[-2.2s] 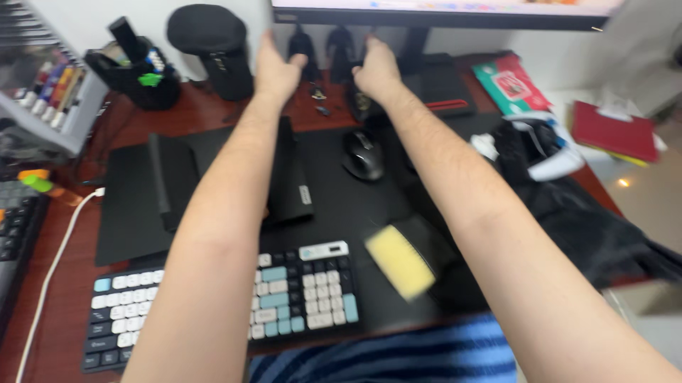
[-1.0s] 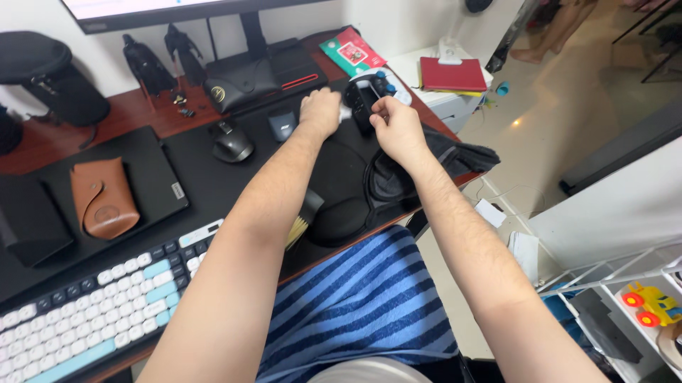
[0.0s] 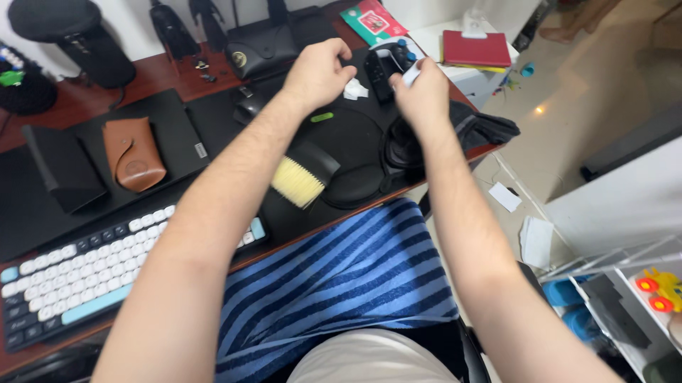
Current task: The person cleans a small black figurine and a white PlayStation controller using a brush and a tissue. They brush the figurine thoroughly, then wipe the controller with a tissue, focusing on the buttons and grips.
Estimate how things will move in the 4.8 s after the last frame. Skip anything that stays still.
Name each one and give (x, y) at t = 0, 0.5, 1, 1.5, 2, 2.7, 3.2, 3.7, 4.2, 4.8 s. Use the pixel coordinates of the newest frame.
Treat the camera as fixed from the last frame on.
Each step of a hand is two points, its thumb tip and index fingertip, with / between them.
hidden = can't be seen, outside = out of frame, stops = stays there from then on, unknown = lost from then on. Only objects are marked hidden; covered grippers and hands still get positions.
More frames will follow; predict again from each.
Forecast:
white PlayStation controller: (407, 60) (410, 62) (412, 37) (397, 74) (399, 110) (351, 129) (252, 183) (205, 195) (276, 162) (304, 165)
black brush with yellow bristles: (305, 176) (305, 176) (305, 176) (322, 167) (326, 147) (349, 131) stops
white, blue and black keyboard: (123, 271) (123, 271) (123, 271) (123, 271) (123, 271) (123, 271) (153, 249) (118, 258) (52, 296) (52, 296)
blue thumbstick cap: (402, 44) (410, 34) (417, 25) (401, 59) (405, 93) (357, 114) (253, 168) (203, 179) (267, 157) (287, 163)
blue thumbstick cap: (411, 56) (418, 49) (424, 42) (414, 90) (421, 124) (376, 144) (278, 194) (232, 203) (300, 171) (317, 177)
left hand: (351, 74)/(344, 61) (399, 59)/(393, 47) (369, 41)/(363, 29) (335, 182)/(299, 134) (328, 178)/(316, 116) (287, 185)/(263, 143) outside outside (115, 230)/(87, 221) (292, 174)/(283, 163)
right hand: (393, 77)/(418, 64) (407, 72)/(428, 63) (412, 50)/(436, 40) (388, 103)/(407, 79) (394, 137)/(414, 106) (347, 156)/(351, 134) (250, 212)/(249, 191) (203, 228)/(202, 197) (287, 196)/(280, 151) (311, 192)/(311, 149)

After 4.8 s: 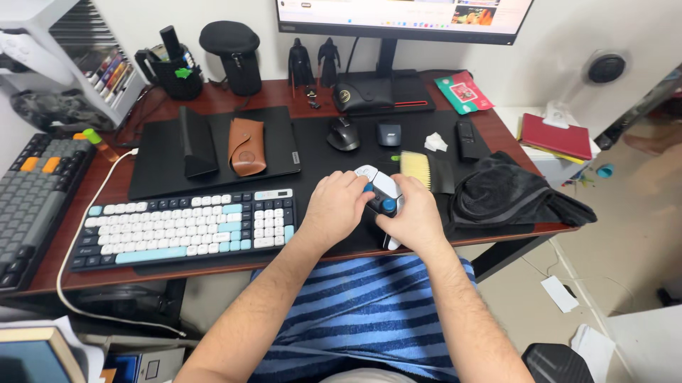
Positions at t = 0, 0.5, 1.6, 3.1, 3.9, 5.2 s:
white PlayStation controller: (379, 194) (369, 191) (379, 176) (383, 195) (358, 197) (435, 219)
black brush with yellow bristles: (425, 172) (425, 172) (425, 172) (425, 172) (425, 172) (583, 235)
blue thumbstick cap: (369, 187) hidden hidden hidden hidden (328, 193)
blue thumbstick cap: (389, 205) (380, 204) (388, 189) (338, 179) stops
left hand: (370, 197)/(366, 186) (359, 180)/(356, 182) (387, 200)/(384, 183) (326, 198)/(327, 178) (350, 227)/(338, 174) (418, 249)/(403, 195)
right hand: (381, 216)/(391, 181) (373, 211)/(386, 174) (381, 197)/(393, 170) (385, 219)/(401, 185) (378, 218)/(360, 173) (591, 233)/(614, 221)

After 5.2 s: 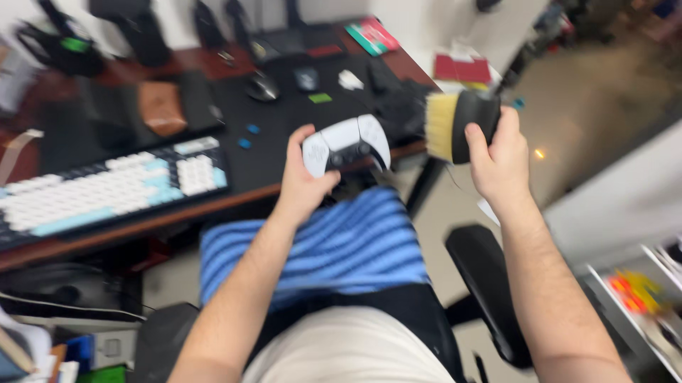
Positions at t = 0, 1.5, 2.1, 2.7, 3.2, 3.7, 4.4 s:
white PlayStation controller: (346, 147) (447, 135) (437, 133) (438, 130) (437, 128) (439, 132) (450, 166)
black brush with yellow bristles: (458, 127) (500, 159) (502, 172) (491, 160) (465, 180) (489, 186) (530, 159)
left hand: (337, 177)/(314, 130) (437, 161)/(418, 113) (428, 163)/(405, 125) (438, 159)/(410, 126) (416, 141)/(406, 127) (422, 147)/(407, 132) (428, 183)/(433, 141)
right hand: (471, 128)/(488, 114) (505, 175)/(532, 163) (498, 180)/(517, 179) (495, 180)/(519, 171) (474, 195)/(493, 180) (486, 195)/(497, 184) (550, 170)/(566, 159)

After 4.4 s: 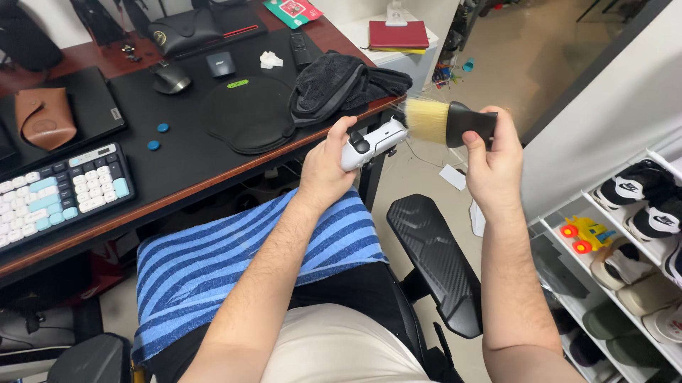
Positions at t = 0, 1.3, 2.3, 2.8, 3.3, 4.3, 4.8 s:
white PlayStation controller: (375, 141) (374, 147) (367, 134) (370, 133) (361, 132) (278, 107) (255, 98)
black brush with yellow bristles: (448, 122) (414, 128) (412, 131) (393, 153) (435, 140) (361, 56) (353, 59)
left hand: (358, 162)/(352, 117) (353, 166)/(359, 124) (362, 156)/(337, 109) (362, 160)/(339, 112) (353, 156)/(323, 117) (278, 136)/(253, 107) (257, 124)/(239, 99)
right hand: (467, 130)/(480, 118) (446, 140)/(451, 114) (423, 144)/(448, 121) (407, 164)/(415, 141) (437, 144)/(453, 127) (384, 50)/(383, 53) (368, 60)/(369, 63)

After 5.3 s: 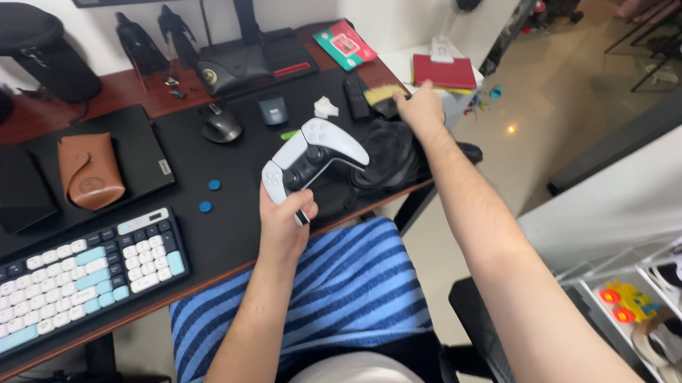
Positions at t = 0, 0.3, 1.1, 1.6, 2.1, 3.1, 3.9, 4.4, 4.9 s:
white PlayStation controller: (305, 159) (301, 160) (357, 195) (361, 233) (328, 273) (279, 301) (294, 313) (297, 314) (284, 294)
crumpled white tissue: (325, 107) (324, 107) (421, 166) (457, 266) outside outside outside outside outside
left hand: (309, 193)/(295, 164) (303, 193)/(288, 161) (349, 227)/(325, 188) (360, 253)/(348, 229) (333, 293)/(324, 256) (281, 308)/(274, 283) (293, 313)/(279, 286) (299, 321)/(279, 289) (283, 312)/(274, 284)
right hand: (396, 96)/(408, 94) (335, 113)/(329, 96) (417, 154)/(409, 150) (432, 204)/(427, 194) (443, 289)/(442, 271) outside (345, 376)/(360, 370) (352, 365)/(368, 361) (341, 378)/(359, 375)

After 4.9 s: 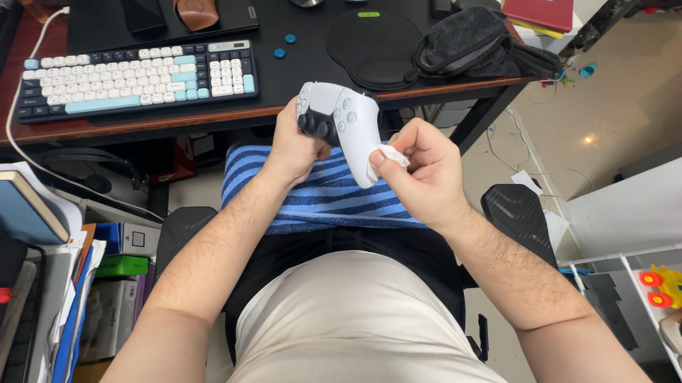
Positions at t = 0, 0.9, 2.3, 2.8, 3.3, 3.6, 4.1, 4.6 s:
white PlayStation controller: (336, 120) (351, 105) (352, 137) (352, 136) (349, 104) (362, 103) (362, 105) (354, 98)
crumpled white tissue: (390, 157) (405, 134) (409, 135) (412, 139) (424, 117) (440, 93) (426, 94) (414, 107)
left hand: (331, 138)/(330, 107) (349, 137)/(342, 123) (346, 151)/(351, 120) (343, 150)/(347, 117) (344, 128)/(338, 114) (353, 139)/(343, 111) (358, 141)/(354, 126) (355, 138)/(347, 121)
right hand: (376, 156)/(391, 155) (392, 133)/(407, 134) (395, 135)/(411, 137) (400, 135)/(415, 139) (413, 114)/(419, 122) (443, 89)/(435, 96) (424, 90)/(419, 97) (407, 105)/(411, 103)

